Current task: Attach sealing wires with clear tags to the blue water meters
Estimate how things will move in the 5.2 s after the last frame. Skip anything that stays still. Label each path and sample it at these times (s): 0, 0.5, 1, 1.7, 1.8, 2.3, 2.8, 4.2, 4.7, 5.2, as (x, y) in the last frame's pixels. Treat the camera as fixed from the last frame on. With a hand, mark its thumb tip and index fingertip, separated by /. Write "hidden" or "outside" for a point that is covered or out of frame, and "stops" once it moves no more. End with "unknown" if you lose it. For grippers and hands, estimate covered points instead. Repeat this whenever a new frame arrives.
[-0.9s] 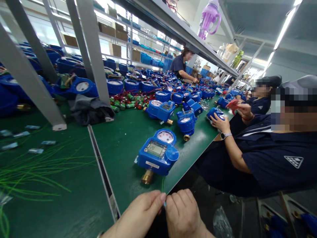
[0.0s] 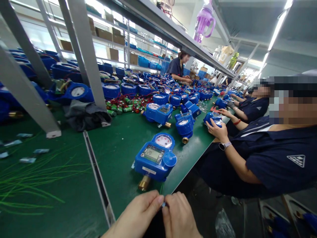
blue water meter: (155, 159) (155, 159) (155, 159) (155, 159) (155, 159) (155, 159) (131, 147) hidden hidden (101, 131)
blue water meter: (158, 113) (158, 113) (158, 113) (158, 113) (158, 113) (158, 113) (158, 113) hidden hidden (161, 144)
clear seal tag with wire: (163, 204) (162, 201) (162, 198) (161, 192) (161, 192) (159, 188) (141, 170) hidden hidden hidden
left hand: (163, 195)/(158, 212) (162, 192)/(157, 208) (161, 189)/(158, 205) (160, 186)/(161, 197) (160, 185)/(161, 196) (157, 183)/(156, 199) (145, 173)/(131, 165) unknown
right hand: (167, 208)/(162, 206) (166, 206)/(161, 203) (165, 202)/(161, 198) (165, 198)/(160, 198) (165, 196)/(160, 200) (174, 178)/(167, 184) (149, 149)/(153, 138) unknown

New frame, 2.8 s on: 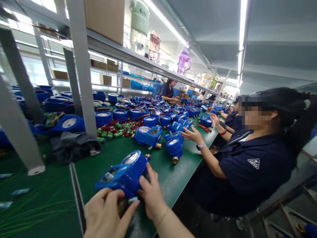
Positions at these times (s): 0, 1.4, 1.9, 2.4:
blue water meter: (124, 176) hidden hidden (95, 162)
blue water meter: (148, 136) hidden hidden (152, 168)

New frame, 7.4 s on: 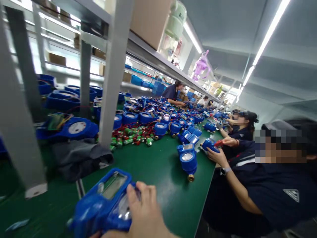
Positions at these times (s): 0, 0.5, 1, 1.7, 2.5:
blue water meter: (187, 159) (192, 175) (197, 190) outside outside
blue water meter: (105, 205) hidden hidden (153, 176) (150, 168)

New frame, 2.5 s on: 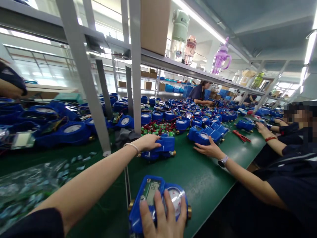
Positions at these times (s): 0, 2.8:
blue water meter: (158, 205) (158, 180)
left hand: (161, 143)/(160, 139) outside
right hand: outside/(142, 209) (226, 223)/(219, 216)

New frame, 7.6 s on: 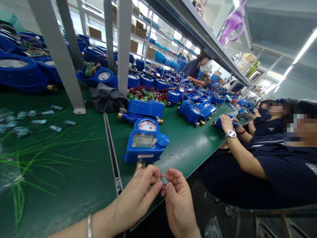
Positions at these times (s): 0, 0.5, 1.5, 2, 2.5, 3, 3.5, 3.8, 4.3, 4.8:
clear seal tag with wire: (164, 180) (163, 178) (162, 180) (161, 180) (161, 180) (161, 180) (158, 183) (157, 184) (155, 179) (146, 180)
left hand: (161, 181)/(160, 183) (164, 179)/(163, 171) (160, 177)/(162, 187) (160, 177)/(161, 189) (159, 178)/(160, 189) (159, 178)/(162, 183) (159, 176)/(156, 193) (157, 175)/(153, 190) (156, 174)/(151, 191) (145, 178)/(153, 171)
right hand: (168, 184)/(171, 172) (161, 186)/(167, 170) (164, 187)/(158, 187) (165, 183)/(158, 195) (165, 180)/(158, 193) (165, 179)/(161, 193) (161, 184)/(158, 198) (159, 188)/(154, 190) (161, 173)/(159, 188) (131, 152)/(143, 132)

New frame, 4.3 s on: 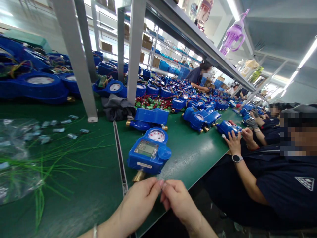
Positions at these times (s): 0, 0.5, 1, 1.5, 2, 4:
clear seal tag with wire: (162, 186) (154, 187) (144, 188) (144, 191) (145, 186) (148, 183)
left hand: (163, 182)/(158, 199) (152, 184)/(160, 178) (148, 176)/(142, 194) (148, 180)/(143, 197) (148, 177)/(143, 191) (149, 173)/(148, 183)
right hand: (168, 180)/(166, 195) (140, 160)/(151, 140) (160, 185)/(164, 166) (147, 194)/(146, 199) (161, 170)/(158, 169) (151, 176)/(146, 187)

